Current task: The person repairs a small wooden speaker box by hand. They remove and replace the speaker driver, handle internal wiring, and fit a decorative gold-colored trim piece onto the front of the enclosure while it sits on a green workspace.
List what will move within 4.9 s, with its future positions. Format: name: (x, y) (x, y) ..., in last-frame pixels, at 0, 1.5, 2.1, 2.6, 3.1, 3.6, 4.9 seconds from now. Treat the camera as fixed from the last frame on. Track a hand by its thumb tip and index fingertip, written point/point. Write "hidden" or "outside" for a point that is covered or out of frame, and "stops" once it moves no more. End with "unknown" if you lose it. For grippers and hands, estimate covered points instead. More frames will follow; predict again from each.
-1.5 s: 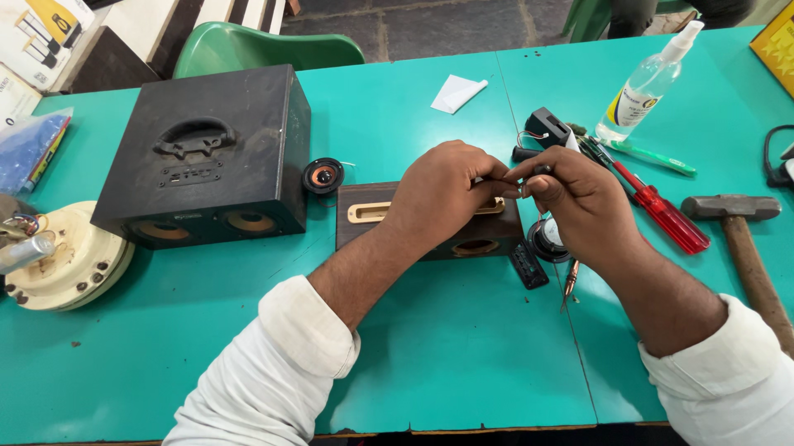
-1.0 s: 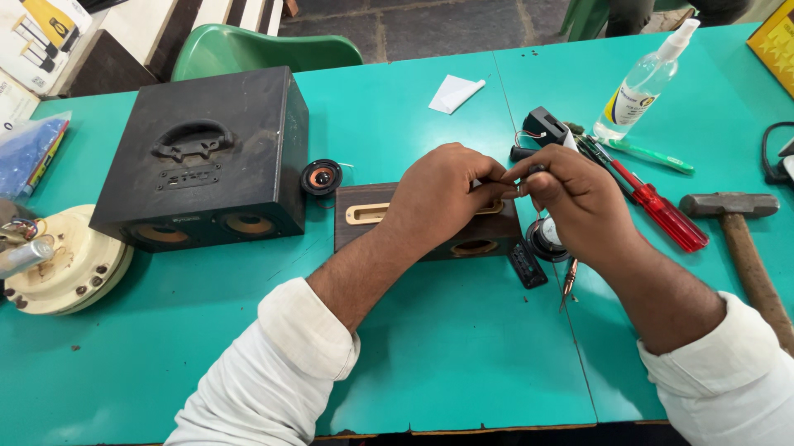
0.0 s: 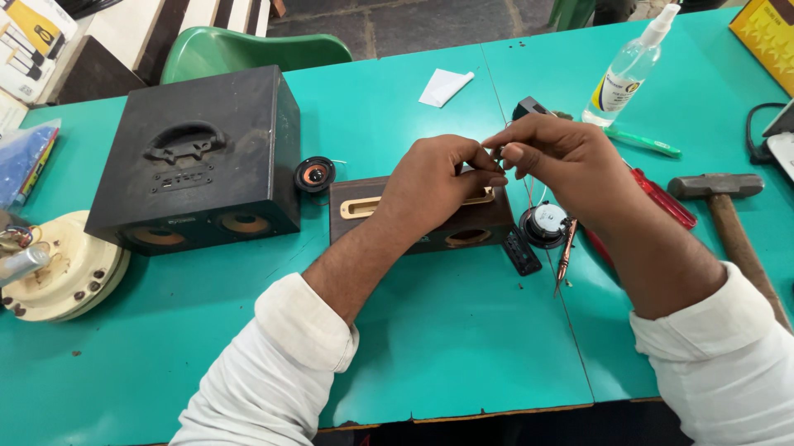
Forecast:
right hand: (507, 155)/(498, 145) (486, 162)/(504, 154) (501, 161)/(504, 145) (504, 166)/(492, 159) (509, 156)/(495, 151) (504, 159)/(498, 151) (504, 163)/(507, 163)

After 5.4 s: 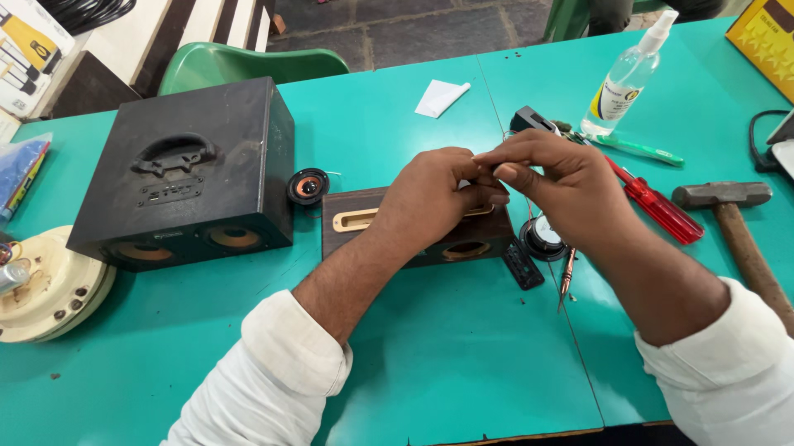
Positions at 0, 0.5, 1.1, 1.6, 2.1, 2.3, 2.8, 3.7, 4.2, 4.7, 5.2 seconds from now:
small wooden speaker box: (423, 229) (423, 229) (423, 229) (423, 229) (423, 229) (423, 225) (418, 221) (413, 237) (408, 239) (413, 241) (420, 237)
black plastic port tube: hidden hidden hidden (507, 156) (507, 156) (507, 156) (507, 156) (518, 153) (474, 193) (470, 228) (470, 193)
tiny black knob-like part: (485, 168) hidden hidden hidden hidden hidden (518, 181) stops
left hand: (503, 198)/(485, 192) (496, 193)/(489, 187) (499, 194)/(484, 188) (400, 96)/(415, 86) (419, 246)/(397, 180) (428, 262)/(404, 187) (438, 259)/(403, 187) (420, 273)/(401, 195) (358, 232)/(422, 205) (430, 240)/(412, 176) (478, 315)/(443, 210)
right hand: (497, 175)/(485, 162) (487, 173)/(502, 168) (489, 171)/(494, 170) (562, 111)/(558, 115) (500, 164)/(503, 156) (499, 177)/(493, 164) (535, 132)/(537, 134) (508, 157)/(512, 138) (480, 180)/(475, 156) (464, 207)/(466, 186) (465, 196)/(478, 172)

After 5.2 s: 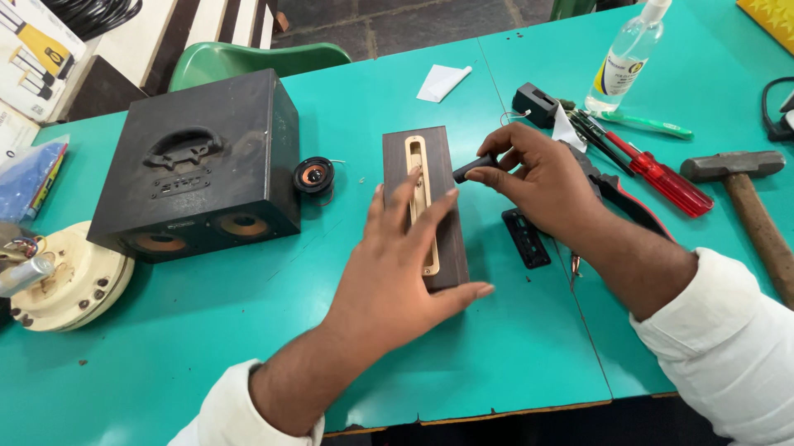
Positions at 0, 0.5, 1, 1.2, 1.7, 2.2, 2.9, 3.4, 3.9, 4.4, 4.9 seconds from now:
small wooden speaker box: (424, 208) (400, 171) (431, 186) (428, 182) (432, 181) (440, 182) (446, 192) (448, 189) (424, 176) (425, 173) (438, 178)
black plastic port tube: (474, 168) (474, 161) (471, 165) (467, 166) (465, 171) (462, 172) (462, 180) (463, 186) (448, 174) (434, 163) hidden
left hand: (486, 291)/(449, 189) (380, 213)/(389, 143) (406, 231)/(417, 155) (404, 227)/(416, 151) (405, 229)/(419, 151) (412, 236)/(430, 156) (411, 258)/(441, 170) (405, 248)/(434, 166) (383, 209)/(405, 155) (378, 205)/(402, 153) (400, 212)/(414, 163)
right hand: (472, 178)/(484, 154) (478, 173)/(491, 134) (477, 177)/(493, 165) (477, 180)/(488, 170) (475, 188)/(488, 175) (469, 191)/(470, 176) (468, 197)/(499, 155) (522, 128)/(555, 88) (439, 248)/(433, 152) (481, 168)/(468, 137) (451, 227)/(458, 147)

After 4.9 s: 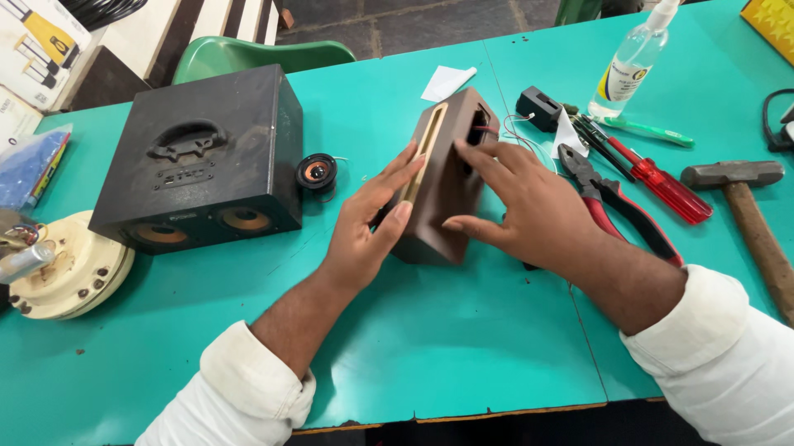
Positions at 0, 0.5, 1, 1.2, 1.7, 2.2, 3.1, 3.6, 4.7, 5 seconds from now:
small wooden speaker box: (443, 176) (438, 180) (437, 179) (438, 177) (433, 181) (436, 161) (451, 172) (446, 171) (434, 168) (463, 145)
left hand: (405, 209)/(419, 161) (416, 208)/(425, 160) (415, 206)/(425, 159) (415, 206)/(424, 159) (472, 273)/(446, 177) (418, 227)/(420, 150) (417, 239)/(434, 159) (410, 232)/(424, 159) (415, 229)/(403, 148) (391, 198)/(344, 130)
right hand: (454, 225)/(463, 146) (474, 174)/(486, 133) (508, 135)/(492, 134) (514, 134)/(494, 127) (475, 180)/(470, 160) (474, 188)/(465, 158) (462, 176)/(480, 182) (466, 189)/(471, 172) (448, 251)/(459, 147) (467, 210)/(518, 127)

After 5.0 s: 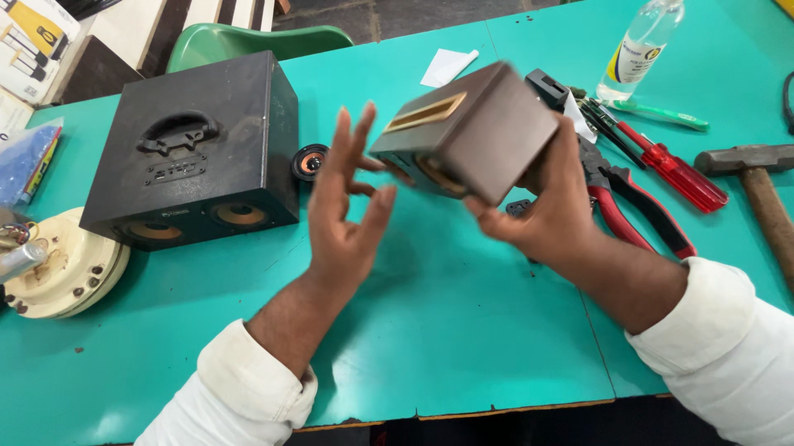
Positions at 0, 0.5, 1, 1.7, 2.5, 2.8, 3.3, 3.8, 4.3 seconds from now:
small wooden speaker box: (465, 134) (465, 126) (380, 95) (405, 110) (471, 154) (472, 161) (473, 137) (454, 183) (446, 162)
left hand: (389, 191)/(339, 119) (413, 206)/(386, 129) (403, 194)/(351, 148) (405, 208)/(376, 153) (409, 227)/(389, 147) (406, 225)/(395, 149) (395, 180)/(324, 110) (344, 149)/(354, 144) (334, 145)/(339, 125)
right hand: (470, 203)/(524, 115) (527, 140)/(537, 91) (449, 214)/(454, 157) (488, 153)/(477, 144) (587, 90)/(514, 95) (582, 76)/(532, 78) (552, 102)/(550, 74) (516, 137)/(513, 103) (498, 148)/(512, 103)

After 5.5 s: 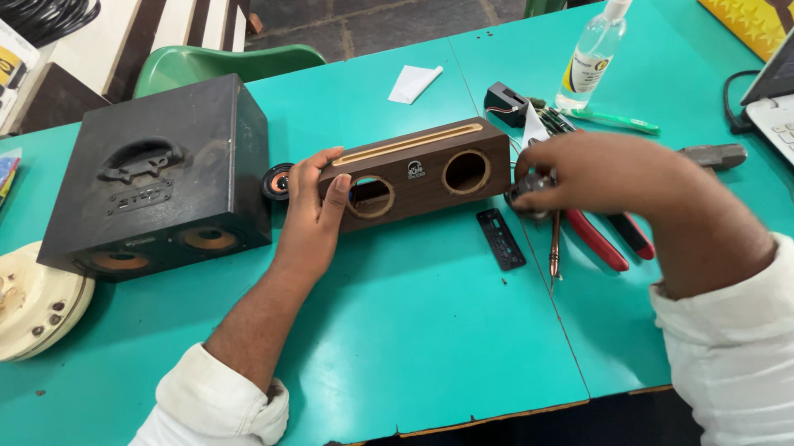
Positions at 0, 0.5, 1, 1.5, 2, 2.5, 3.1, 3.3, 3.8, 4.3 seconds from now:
round speaker driver with long wires: (533, 195) (559, 112) (585, 73) (500, 156) (442, 237) (471, 225) (540, 155) (536, 164) (527, 168) (528, 171)
round speaker driver with orange cone: (279, 182) (279, 182) (279, 182) (279, 182) (279, 182) (279, 182) (279, 182) (277, 189) (296, 200) (257, 177)
left hand: (342, 177)/(338, 151) (352, 186)/(336, 164) (370, 231)/(353, 168) (393, 211)/(359, 151) (446, 265)/(438, 203) (445, 271)/(432, 204) (293, 206)/(293, 160) (289, 217)/(296, 162) (302, 208)/(290, 166) (314, 174)/(278, 130)
right hand: (515, 210)/(524, 186) (563, 69)/(553, 96) (628, 30)/(592, 40) (524, 103)/(479, 132) (442, 188)/(419, 218) (477, 178)/(455, 201) (527, 148)/(536, 136) (525, 176)/(523, 154) (521, 186)/(514, 154) (515, 129)/(520, 85)

